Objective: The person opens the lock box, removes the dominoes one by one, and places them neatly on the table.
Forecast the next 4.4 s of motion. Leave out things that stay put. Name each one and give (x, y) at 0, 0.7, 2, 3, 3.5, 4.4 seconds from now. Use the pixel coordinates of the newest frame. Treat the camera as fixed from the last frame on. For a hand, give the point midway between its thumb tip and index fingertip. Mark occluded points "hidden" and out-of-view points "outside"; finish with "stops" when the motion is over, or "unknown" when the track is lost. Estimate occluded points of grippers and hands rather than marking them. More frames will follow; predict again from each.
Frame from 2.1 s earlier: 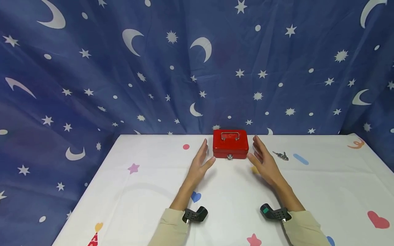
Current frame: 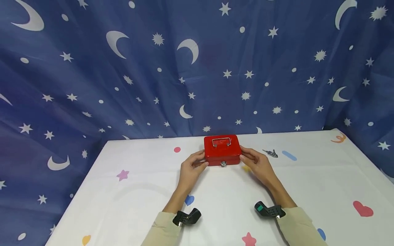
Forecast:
red metal lock box: (222, 150) (222, 151) (224, 158) (223, 164) stops
left hand: (206, 158) (205, 158) (206, 164) (204, 172) stops
right hand: (239, 152) (237, 153) (241, 164) (241, 170) (242, 170) (243, 172)

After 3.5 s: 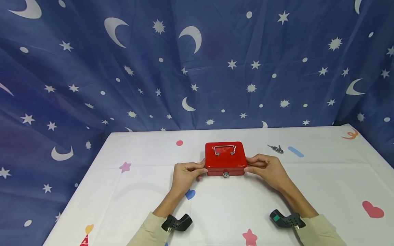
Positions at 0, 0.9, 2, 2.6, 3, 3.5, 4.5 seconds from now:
red metal lock box: (225, 159) (226, 161) (227, 162) (226, 166) (226, 169) stops
left hand: (206, 167) (206, 169) (206, 164) (206, 169) (206, 172) (206, 173) (205, 175)
right hand: (245, 166) (246, 168) (245, 164) (245, 170) (246, 172) (246, 173) (247, 177)

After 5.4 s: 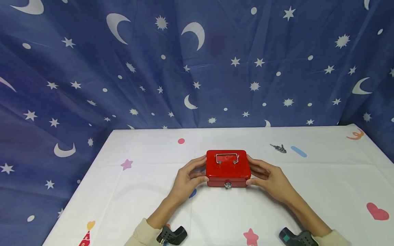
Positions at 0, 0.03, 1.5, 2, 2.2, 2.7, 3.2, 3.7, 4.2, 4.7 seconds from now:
red metal lock box: (228, 168) (228, 168) (227, 158) (228, 156) (228, 155) stops
left hand: (207, 168) (207, 168) (211, 158) (211, 155) (212, 154) (212, 154) stops
right hand: (246, 170) (246, 169) (245, 154) (246, 152) (247, 151) (249, 149) (277, 142) (282, 148) (281, 149) (280, 151)

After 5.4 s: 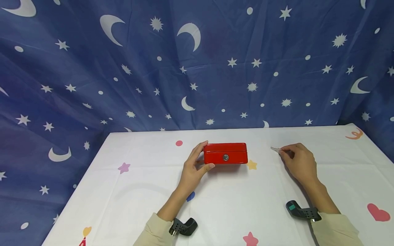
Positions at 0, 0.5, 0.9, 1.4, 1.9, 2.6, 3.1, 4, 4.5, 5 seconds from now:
small silver keys on a ring: (276, 150) (274, 146) (272, 144) (269, 143) (255, 146) (236, 151) (234, 156) (232, 162) (232, 166) (231, 166)
right hand: (282, 152) (278, 149) (274, 145) (270, 144) (256, 147) (239, 153) (236, 158) (231, 160) (226, 159) (225, 159)

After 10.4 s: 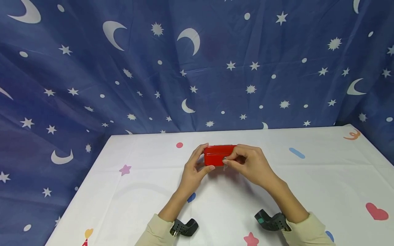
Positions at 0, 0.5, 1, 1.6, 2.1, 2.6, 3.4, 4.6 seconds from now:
right hand: (227, 164) (237, 154) (245, 148) (243, 150) (241, 153) stops

